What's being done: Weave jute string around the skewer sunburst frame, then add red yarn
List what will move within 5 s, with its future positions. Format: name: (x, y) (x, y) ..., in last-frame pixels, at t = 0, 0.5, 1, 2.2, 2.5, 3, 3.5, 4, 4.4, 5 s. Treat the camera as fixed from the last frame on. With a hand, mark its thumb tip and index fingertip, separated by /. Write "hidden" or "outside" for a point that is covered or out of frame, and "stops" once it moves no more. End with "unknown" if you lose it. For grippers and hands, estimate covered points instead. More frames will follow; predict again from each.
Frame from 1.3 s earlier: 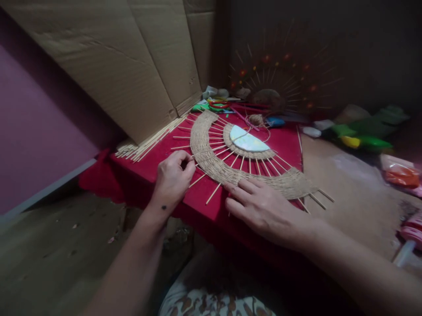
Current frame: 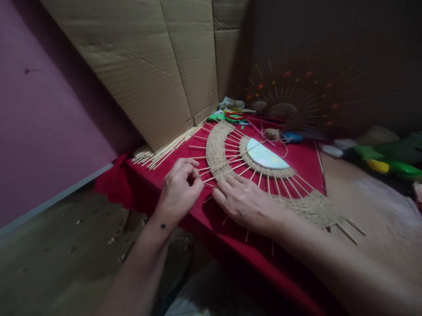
jute-woven skewer sunburst frame: (258, 172) (260, 171) (262, 173) (263, 174) (262, 172) (262, 172) (269, 167) (269, 169) (271, 169) (269, 166)
jute string strand: (214, 169) (215, 173) (213, 177) (216, 168) (219, 162) (223, 166) (233, 165) (249, 171) (237, 168) (230, 168)
left hand: (197, 177)/(198, 182) (196, 182)/(196, 189) (190, 186)/(193, 193) (197, 173)/(197, 177) (206, 165)/(205, 169) (214, 165)/(211, 164) (218, 174)/(217, 177) (238, 182)/(236, 185) (221, 172)/(217, 178) (213, 178)/(216, 172)
right hand: (220, 198)/(220, 199) (219, 197)/(219, 199) (219, 196)/(220, 199) (218, 196)/(219, 196) (217, 197)/(217, 196) (216, 197)/(217, 196) (228, 196)/(223, 193) (271, 210)/(266, 212) (270, 204)/(271, 212) (235, 203)/(234, 203)

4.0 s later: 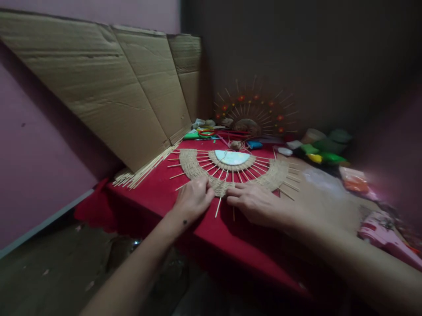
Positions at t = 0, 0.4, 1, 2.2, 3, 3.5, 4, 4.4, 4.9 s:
jute string strand: (218, 177) (207, 176) (203, 178) (199, 188) (199, 176) (201, 178) (199, 179) (197, 178) (193, 173)
left hand: (209, 188)/(209, 191) (193, 182)/(191, 187) (188, 188)/(191, 183) (179, 204)/(181, 205) (186, 180)/(187, 181) (187, 187)/(189, 186) (186, 187)/(189, 187) (186, 184)/(188, 186) (187, 184)/(187, 173)
right hand: (236, 206)/(233, 209) (234, 201)/(236, 207) (206, 205)/(206, 207) (209, 205)/(209, 205) (213, 207)/(213, 209) (233, 211)/(230, 215) (205, 196)/(201, 197) (200, 200)/(200, 201) (200, 200)/(200, 200)

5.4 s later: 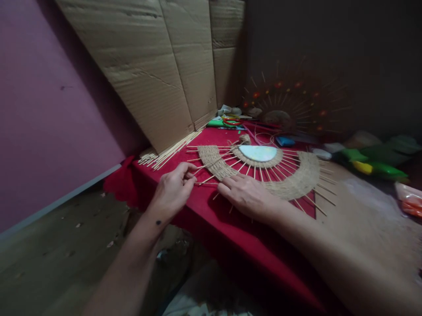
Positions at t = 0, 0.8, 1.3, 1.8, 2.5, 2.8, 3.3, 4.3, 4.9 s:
jute string strand: (211, 163) (216, 158) (219, 163) (221, 154) (219, 151) (220, 142) (202, 163) (199, 161) (198, 159)
left hand: (195, 178)/(195, 169) (202, 167)/(206, 160) (205, 168)/(208, 164) (203, 168)/(209, 165) (207, 167)/(207, 167) (209, 170)/(208, 172) (190, 162)/(191, 164) (187, 162)/(188, 164) (184, 162)/(186, 164)
right hand: (224, 193)/(224, 194) (229, 198)/(228, 199) (235, 183)/(230, 181) (239, 145)/(237, 145) (230, 143)/(229, 145) (230, 138)/(231, 140) (216, 168)/(212, 168) (196, 173)/(196, 173) (201, 178)/(199, 179)

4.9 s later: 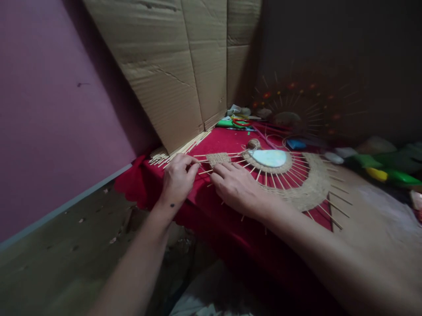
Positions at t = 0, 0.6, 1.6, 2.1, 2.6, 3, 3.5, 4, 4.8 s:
jute string strand: (211, 161) (221, 162) (225, 161) stops
left hand: (196, 163)/(199, 166) (210, 167)/(210, 171) (211, 167)/(208, 169) (210, 167)/(208, 169) (210, 166)/(207, 166) (210, 167)/(206, 167) (212, 166)/(208, 168) (210, 166)/(207, 168) (205, 166)/(206, 168)

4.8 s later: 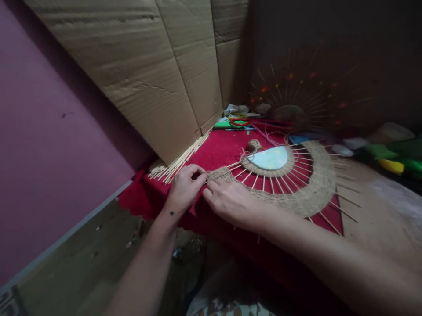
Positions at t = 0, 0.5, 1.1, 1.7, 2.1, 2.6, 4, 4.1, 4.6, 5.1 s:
jute string strand: (224, 168) (217, 162) (214, 165) (224, 157) (222, 166) (219, 170) (232, 160) (232, 160) (236, 160) (240, 174)
left hand: (204, 175)/(206, 177) (198, 173)/(198, 174) (189, 176)/(191, 178) (206, 167)/(208, 166) (199, 182)/(202, 182) (195, 187)/(200, 189) (199, 188)/(207, 186) (197, 185)/(204, 182) (204, 176)/(204, 179) (204, 175)/(205, 177)
right hand: (211, 197)/(207, 195) (213, 198)/(211, 197) (214, 198)/(214, 200) (214, 199)/(213, 199) (212, 199)/(209, 196) (211, 199)/(210, 196) (218, 181)/(206, 171) (217, 182)/(210, 178) (223, 180)/(224, 182) (238, 194)/(241, 198)

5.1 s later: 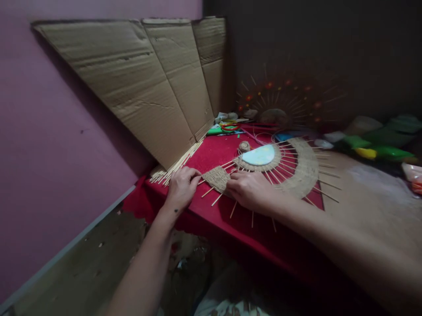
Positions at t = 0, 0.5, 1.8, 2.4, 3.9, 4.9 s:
jute-woven skewer sunburst frame: (264, 170) (270, 170) (268, 170) (267, 170) (270, 174) (274, 174)
jute string strand: (231, 171) (243, 172) (249, 173) (249, 173) (258, 177) (265, 184)
left hand: (200, 175)/(201, 177) (201, 174)/(202, 173) (215, 186)/(215, 190) (211, 183)/(213, 184) (212, 196)/(219, 190) (239, 212)/(243, 196)
right hand: (230, 188)/(234, 192) (242, 191)/(244, 197) (279, 135)/(273, 132) (234, 187)/(232, 190) (240, 203)/(238, 205) (265, 208)/(263, 213)

